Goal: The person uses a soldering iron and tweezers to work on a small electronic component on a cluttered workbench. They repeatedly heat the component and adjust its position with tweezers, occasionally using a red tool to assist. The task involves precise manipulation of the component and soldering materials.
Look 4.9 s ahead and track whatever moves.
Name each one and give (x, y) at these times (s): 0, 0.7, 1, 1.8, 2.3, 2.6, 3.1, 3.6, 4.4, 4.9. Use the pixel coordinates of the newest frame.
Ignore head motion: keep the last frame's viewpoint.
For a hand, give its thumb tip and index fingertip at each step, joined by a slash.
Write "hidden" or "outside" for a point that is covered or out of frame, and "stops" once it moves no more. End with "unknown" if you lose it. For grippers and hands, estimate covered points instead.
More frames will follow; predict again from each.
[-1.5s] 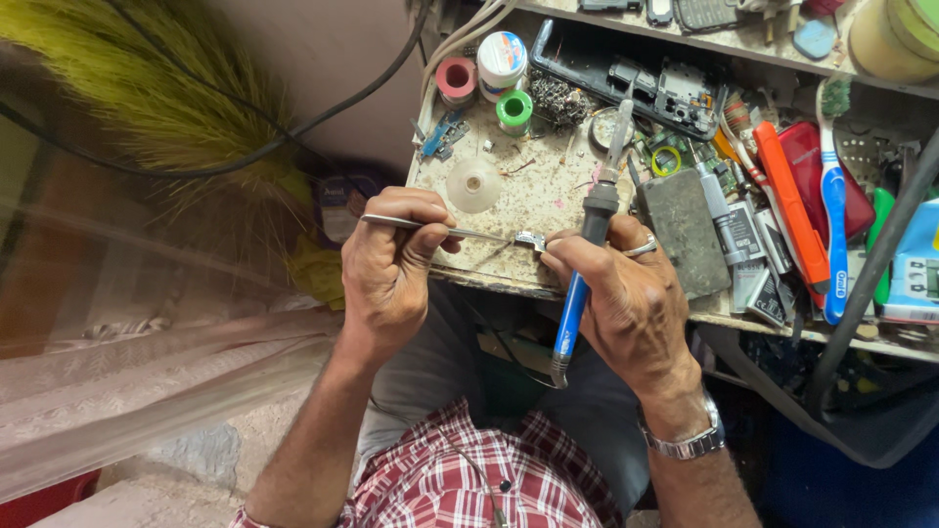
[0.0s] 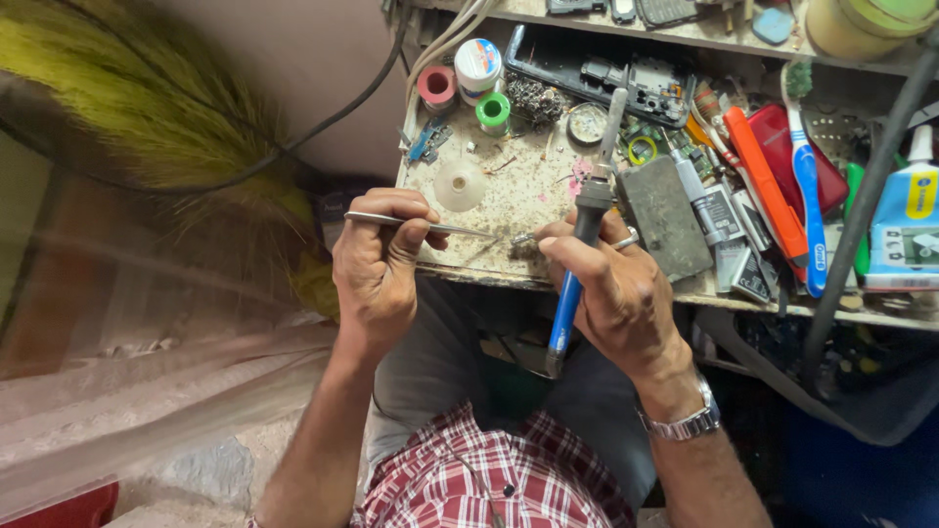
blue soldering iron: (587, 226) (579, 215) (593, 207) (664, 317) (619, 351) (606, 359) (595, 353) stops
metal tweezers: (418, 224) (420, 223) (421, 220) (418, 216) (415, 212) (441, 214) (451, 222) (453, 224) stops
left hand: (423, 219)/(417, 212) (423, 219)/(420, 210) (424, 217)/(421, 208) (415, 218)/(412, 204) (410, 214)/(401, 199) (455, 222)/(423, 201) (469, 229)/(439, 208) (471, 230)/(441, 210) stops
right hand: (551, 252)/(554, 239) (549, 249)/(552, 225) (535, 245)/(563, 216) (607, 335)/(647, 299) (598, 337)/(633, 322) (585, 339)/(606, 332) (574, 337)/(591, 327) stops

